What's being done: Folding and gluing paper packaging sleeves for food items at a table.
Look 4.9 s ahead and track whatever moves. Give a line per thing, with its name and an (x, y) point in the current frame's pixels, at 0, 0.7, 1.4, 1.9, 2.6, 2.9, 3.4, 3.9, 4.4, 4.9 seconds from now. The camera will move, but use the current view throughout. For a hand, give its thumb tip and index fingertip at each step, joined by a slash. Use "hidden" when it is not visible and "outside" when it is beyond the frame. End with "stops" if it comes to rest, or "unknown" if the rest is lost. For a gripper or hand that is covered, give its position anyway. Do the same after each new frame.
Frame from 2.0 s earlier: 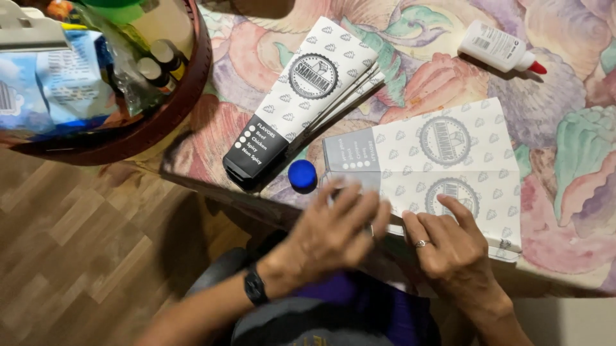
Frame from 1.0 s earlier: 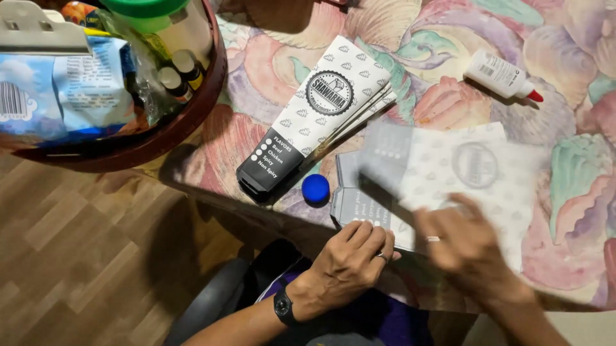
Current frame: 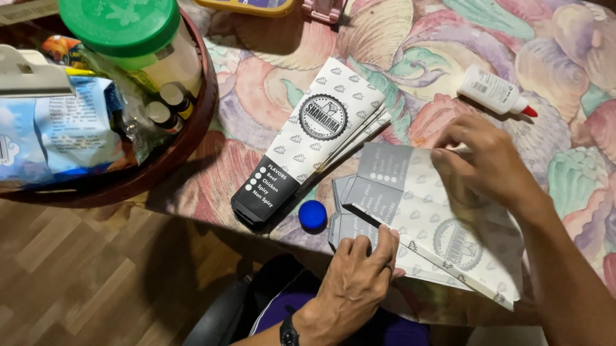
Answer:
printed shawarma paper sleeve: (433, 211) (447, 232) (450, 224) (450, 228) (452, 230) (453, 231) (448, 231) (448, 229) (448, 227) (443, 231)
left hand: (406, 265)/(389, 232) (400, 255)/(393, 239) (382, 215)/(374, 221) (378, 217)/(383, 214) (381, 215)/(383, 216) (377, 214)/(386, 213) (379, 225)/(372, 230) (381, 227)/(389, 229) (426, 298)/(434, 238) (376, 239)/(380, 213)
right hand: (435, 156)/(440, 152) (409, 240)/(409, 238) (441, 258)/(442, 254) (475, 280)/(471, 273) (476, 280)/(478, 275) (474, 278)/(478, 277) (471, 281)/(477, 276) (489, 283)/(486, 273) (491, 305)/(464, 265) (312, 234)/(310, 222)

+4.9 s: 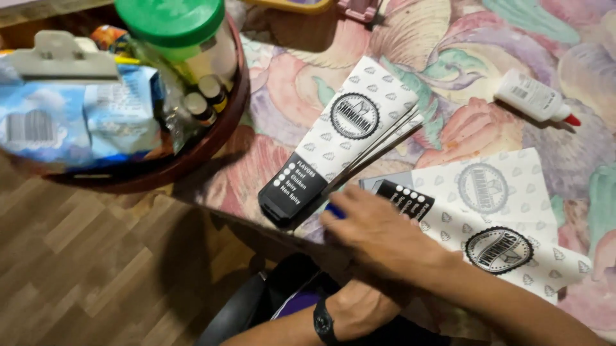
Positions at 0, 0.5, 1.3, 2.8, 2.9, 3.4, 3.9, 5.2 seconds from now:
blue bottle cap: (335, 210) (432, 205) (540, 236) (575, 260) (599, 270) (601, 265) (597, 260) (610, 269)
printed shawarma paper sleeve: (472, 238) (434, 224) (462, 236) (463, 242) (463, 243) (477, 185) (344, 125) (348, 140)
printed shawarma paper sleeve: (470, 192) (470, 192) (470, 192) (470, 192) (470, 192) (470, 192) (470, 192) (470, 225)
left hand: (399, 242)/(404, 216) (424, 275)/(446, 265) (419, 271)/(456, 254) (413, 267)/(453, 252) (410, 252)/(452, 250) (406, 180)/(430, 173) (334, 179)/(302, 154) (421, 262)/(413, 262)
right hand: (334, 233)/(332, 221) (438, 234)/(422, 212) (531, 258)/(529, 233) (555, 266)/(557, 246) (577, 271)/(583, 257) (583, 262)/(595, 251) (583, 258)/(589, 243) (480, 291)/(485, 284)

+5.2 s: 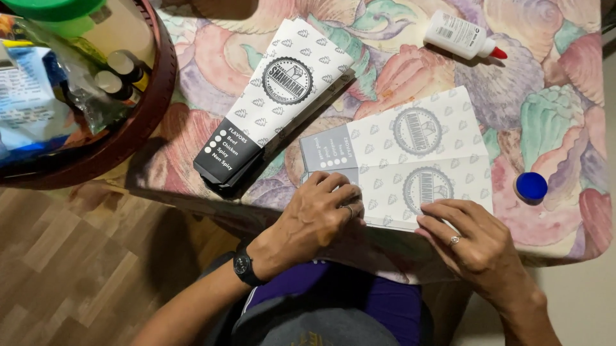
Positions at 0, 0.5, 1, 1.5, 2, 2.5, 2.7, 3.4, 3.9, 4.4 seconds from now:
right hand: (419, 227)/(420, 219) (416, 226)/(422, 222) (417, 227)/(421, 218) (417, 226)/(420, 217) (414, 223)/(421, 217) (419, 210)/(424, 210) (418, 214)/(420, 213) (412, 225)/(418, 216) stops

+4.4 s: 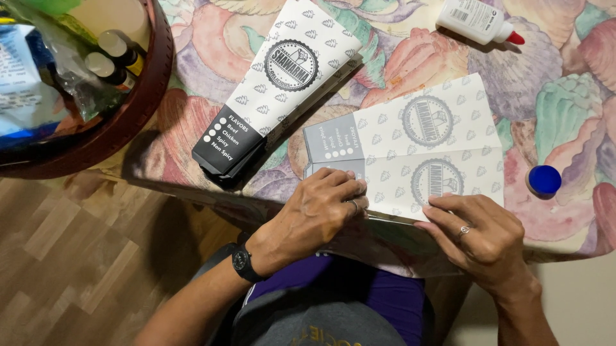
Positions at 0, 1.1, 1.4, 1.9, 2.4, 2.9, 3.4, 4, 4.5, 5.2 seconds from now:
left hand: (368, 201)/(356, 209) (368, 199)/(355, 209) (374, 202)/(361, 206) (391, 202)/(398, 208) (387, 198)/(392, 208) (397, 207)/(395, 207) (400, 207)/(398, 203) (381, 206)/(377, 208) (322, 194)/(325, 198) (318, 192)/(320, 190)
right hand: (419, 219)/(427, 211) (418, 218)/(428, 212) (423, 212)/(429, 210) (426, 211)/(430, 205) (422, 218)/(429, 211) (422, 219)/(430, 212) (426, 211)/(432, 211) (422, 215)/(417, 206) (419, 208)/(416, 207) (383, 202)/(376, 200)

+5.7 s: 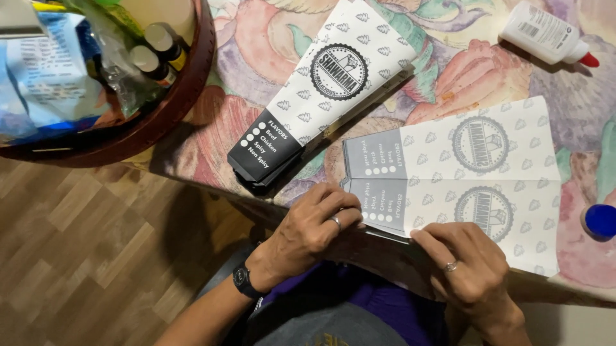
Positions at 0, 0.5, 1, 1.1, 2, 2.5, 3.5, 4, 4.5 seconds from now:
left hand: (365, 219)/(358, 214) (365, 225)/(355, 219) (365, 211)/(350, 214) (365, 210)/(351, 213) (385, 231)/(386, 219) (381, 243)/(416, 227) (372, 239)/(441, 235) (364, 233)/(438, 237) (370, 240)/(442, 238)
right hand: (421, 244)/(417, 232) (415, 239)/(417, 230) (414, 226)/(421, 229) (415, 225)/(421, 229) (424, 230)/(431, 231) (440, 234)/(447, 235) (454, 241)/(468, 242) (482, 250)/(493, 250) (481, 246)/(492, 246)

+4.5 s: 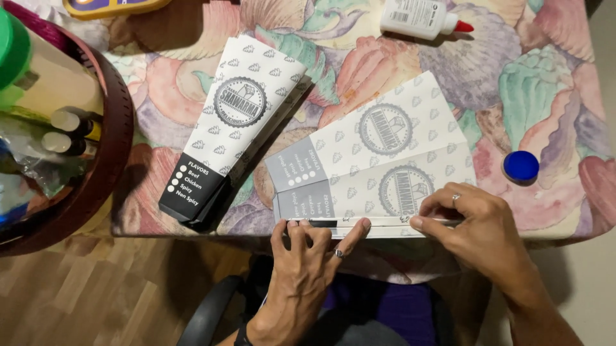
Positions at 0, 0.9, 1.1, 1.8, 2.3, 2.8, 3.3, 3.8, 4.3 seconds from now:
blue bottle cap: (521, 165) (522, 164) (482, 190) (397, 229) (407, 226) (330, 228) (316, 224) (361, 228) (277, 221)
printed shawarma paper sleeve: (375, 166) (378, 165) (375, 164) (375, 167) (371, 165) (367, 170) (367, 169) (366, 171) (362, 170)
left hand: (314, 242)/(367, 222) (327, 254)/(367, 221) (323, 247)/(366, 221) (326, 242)/(364, 219) (323, 247)/(362, 221) (312, 253)/(321, 229) (342, 255)/(330, 224) (358, 246)/(352, 230) (284, 242)/(287, 236)
right hand: (417, 219)/(425, 216) (504, 170)/(529, 167) (470, 201)/(478, 191) (397, 244)/(396, 225) (408, 244)/(407, 226) (345, 248)/(332, 230) (333, 231)/(322, 202) (376, 234)/(372, 228) (378, 227)/(373, 227)

